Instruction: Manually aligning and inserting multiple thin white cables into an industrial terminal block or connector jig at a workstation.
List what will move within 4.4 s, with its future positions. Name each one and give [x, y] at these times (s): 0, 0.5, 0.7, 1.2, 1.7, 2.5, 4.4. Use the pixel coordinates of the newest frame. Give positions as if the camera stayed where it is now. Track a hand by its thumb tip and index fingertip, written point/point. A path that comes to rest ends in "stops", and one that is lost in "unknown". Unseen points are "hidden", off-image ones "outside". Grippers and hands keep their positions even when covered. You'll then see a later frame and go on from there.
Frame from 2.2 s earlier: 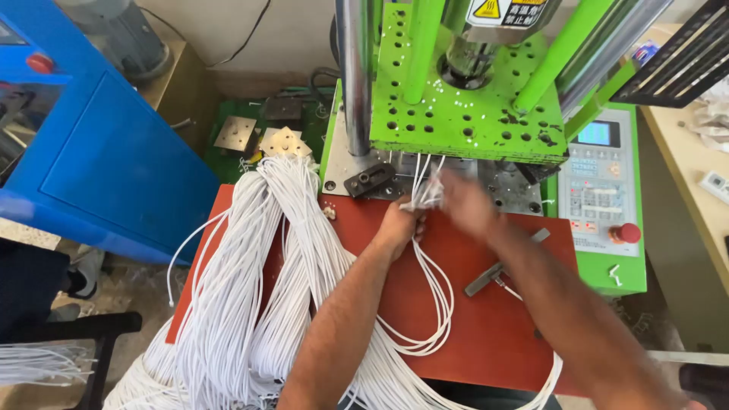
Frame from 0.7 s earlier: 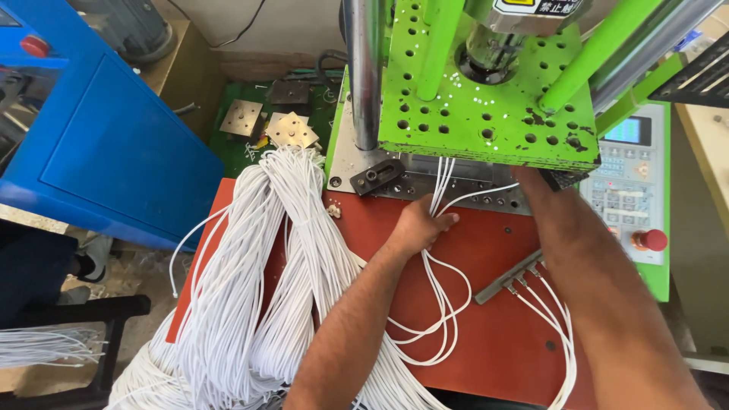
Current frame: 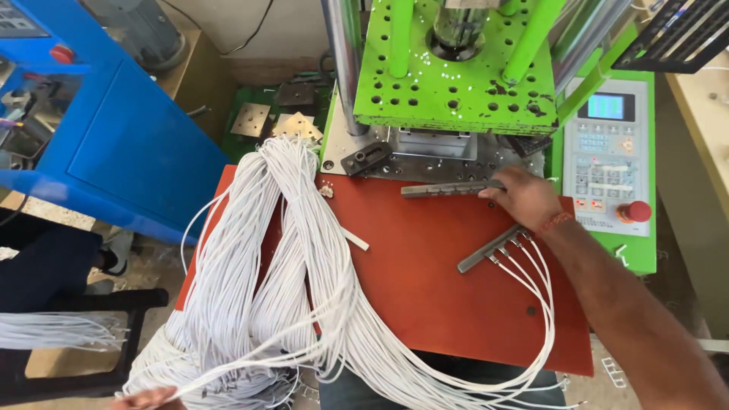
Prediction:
grey metal jig bar: [451, 188] [469, 175] stops
grey metal jig bar: [493, 246] [477, 241] [454, 226] hidden hidden hidden hidden
bunch of four white cables: [547, 313] [533, 317] [517, 309] [476, 267] [476, 251] [469, 247] [484, 246]
right hand: [483, 193]/[497, 176] [495, 241]/[495, 224] [476, 227]/[481, 216] [455, 136]/[458, 125] [460, 136]/[460, 125] [433, 171]/[434, 138] [509, 336]/[525, 317]

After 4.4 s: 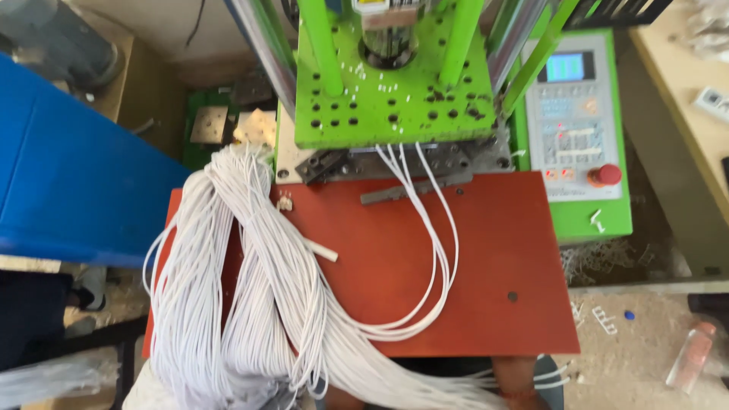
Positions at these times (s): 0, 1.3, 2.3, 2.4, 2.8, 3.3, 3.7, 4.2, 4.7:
grey metal jig bar: [416, 188] [416, 188] [416, 188] [416, 188] [416, 188] [416, 188] [423, 181] [483, 189] [463, 198]
bunch of four white cables: hidden [415, 344] outside [542, 386] [541, 358] [489, 350] [531, 342] [528, 336] [527, 337]
left hand: [372, 405]/[363, 376] [342, 345]/[387, 344] outside/[494, 409] outside/[487, 403] outside/[475, 396] [504, 361]/[503, 302] [379, 200]/[375, 174] [460, 205]/[472, 177] [413, 220]/[413, 210]
right hand: [495, 325]/[509, 305] [427, 357]/[416, 358] outside/[573, 398] outside/[646, 393] [579, 341]/[542, 312] [479, 353]/[473, 355] [517, 261]/[506, 260] [513, 262]/[504, 262] [497, 256]/[487, 256]

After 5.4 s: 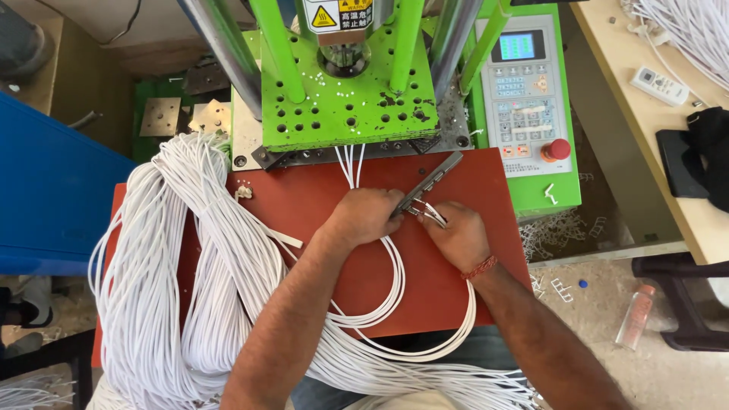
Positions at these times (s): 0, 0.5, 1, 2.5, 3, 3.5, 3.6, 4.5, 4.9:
bunch of four white cables: [470, 305] [465, 298] [471, 287] [468, 277] [470, 270] [473, 275] [474, 271] stops
left hand: [398, 219]/[391, 205] [397, 220]/[391, 208] [399, 219]/[391, 207] [394, 225]/[385, 209] [395, 221]/[388, 207] [394, 220]/[388, 207] [396, 219]/[389, 207] [398, 211]/[394, 188] [359, 161]/[346, 136]
right hand: [422, 217]/[433, 220] [422, 210]/[427, 208] [428, 207]/[433, 205] [433, 195]/[432, 190] [440, 178]/[444, 165] [448, 182]/[444, 175] [442, 186]/[441, 176] [444, 179]/[455, 166] [461, 169]/[464, 166]

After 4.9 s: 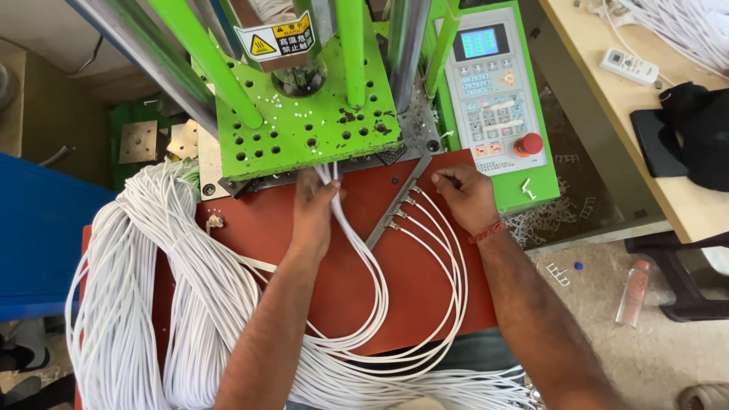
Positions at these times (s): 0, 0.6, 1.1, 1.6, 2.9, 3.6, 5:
left hand: [330, 182]/[315, 157] [316, 176]/[333, 175] [305, 169]/[336, 174] [311, 171]/[336, 175] [334, 178]/[347, 176] [338, 181]/[350, 177] [340, 192]/[318, 169]
right hand: [436, 178]/[439, 173] [440, 180]/[441, 176] [441, 178]/[443, 177] [442, 178]/[443, 176] [454, 180]/[453, 177] [459, 180]/[460, 177] [300, 144]/[309, 131]

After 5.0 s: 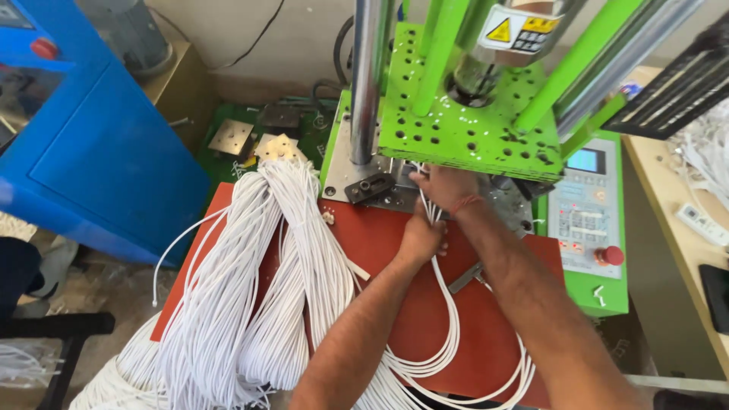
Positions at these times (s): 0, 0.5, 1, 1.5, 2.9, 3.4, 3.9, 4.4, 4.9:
grey metal jig bar: [469, 276] [469, 276] [469, 276] [469, 276] [469, 276] [454, 258] [434, 233] hidden hidden
grey metal jig bar: hidden hidden hidden hidden [424, 245] [441, 215] stops
bunch of four white cables: [449, 305] [436, 304] [440, 298] [443, 293] [436, 327] [161, 406] hidden hidden hidden
bunch of four white cables: [526, 364] [526, 364] [526, 364] [526, 364] [526, 364] [505, 338] [502, 334] [454, 299] [450, 284]
white plastic sprue: hidden [430, 200] [579, 255] [616, 291] stops
left hand: [441, 222]/[423, 197] [422, 227]/[420, 196] [428, 217]/[404, 185] [432, 213]/[415, 189] [437, 333]/[445, 354] [94, 392]/[107, 394] [418, 368]/[407, 330] [453, 226]/[461, 239] [448, 196]/[458, 205]
right hand: [421, 170]/[430, 163] [431, 198]/[439, 207] [568, 267]/[579, 258] [471, 153]/[465, 163] [460, 245]/[466, 233] [490, 260]/[484, 241] [466, 240]/[471, 230] [438, 164]/[442, 153] [453, 168]/[457, 153]

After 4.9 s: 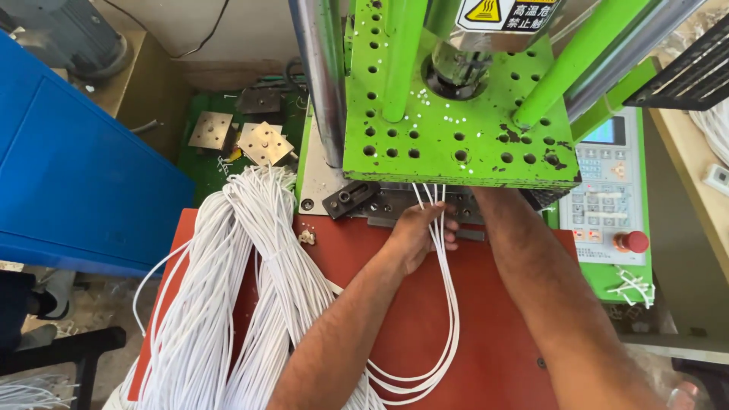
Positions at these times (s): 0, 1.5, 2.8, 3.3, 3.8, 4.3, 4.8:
bunch of four white cables: [450, 290] [472, 305] [505, 313] stops
left hand: [438, 201]/[450, 209] [426, 196]/[424, 172] unknown
right hand: [445, 159]/[448, 141] [426, 191]/[429, 173] unknown

